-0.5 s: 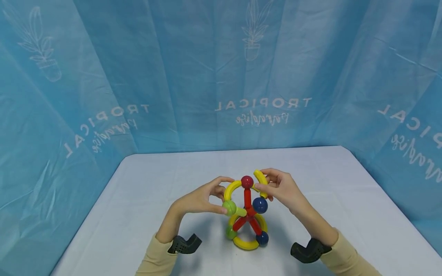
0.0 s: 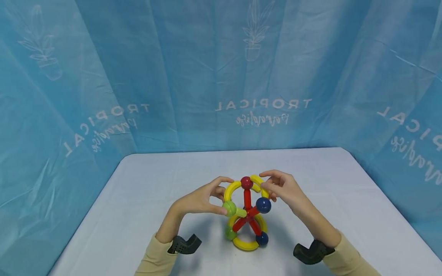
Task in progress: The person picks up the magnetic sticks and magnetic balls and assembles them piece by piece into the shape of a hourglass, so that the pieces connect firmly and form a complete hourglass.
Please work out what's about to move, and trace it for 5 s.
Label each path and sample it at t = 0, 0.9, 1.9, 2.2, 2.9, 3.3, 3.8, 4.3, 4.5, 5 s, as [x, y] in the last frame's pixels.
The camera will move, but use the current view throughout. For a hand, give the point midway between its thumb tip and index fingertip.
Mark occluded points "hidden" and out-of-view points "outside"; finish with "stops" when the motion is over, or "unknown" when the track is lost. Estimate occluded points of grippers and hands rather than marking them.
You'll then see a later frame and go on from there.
curved yellow magnetic stick: [261, 183] [257, 183] [255, 181] [255, 181] [253, 181] [253, 179] stops
curved yellow magnetic stick: [254, 187] [254, 187] [254, 187] [253, 187] [273, 197] [285, 187] [282, 197] [278, 199] [276, 200] [273, 203]
left hand: [228, 196] [227, 193] [227, 192] [228, 191] [235, 195] [237, 194] [236, 191] [237, 191] [239, 190] [243, 191]
right hand: [255, 180] [253, 178] [251, 175] [245, 181] [262, 187] [276, 181] [271, 188] [266, 186] stops

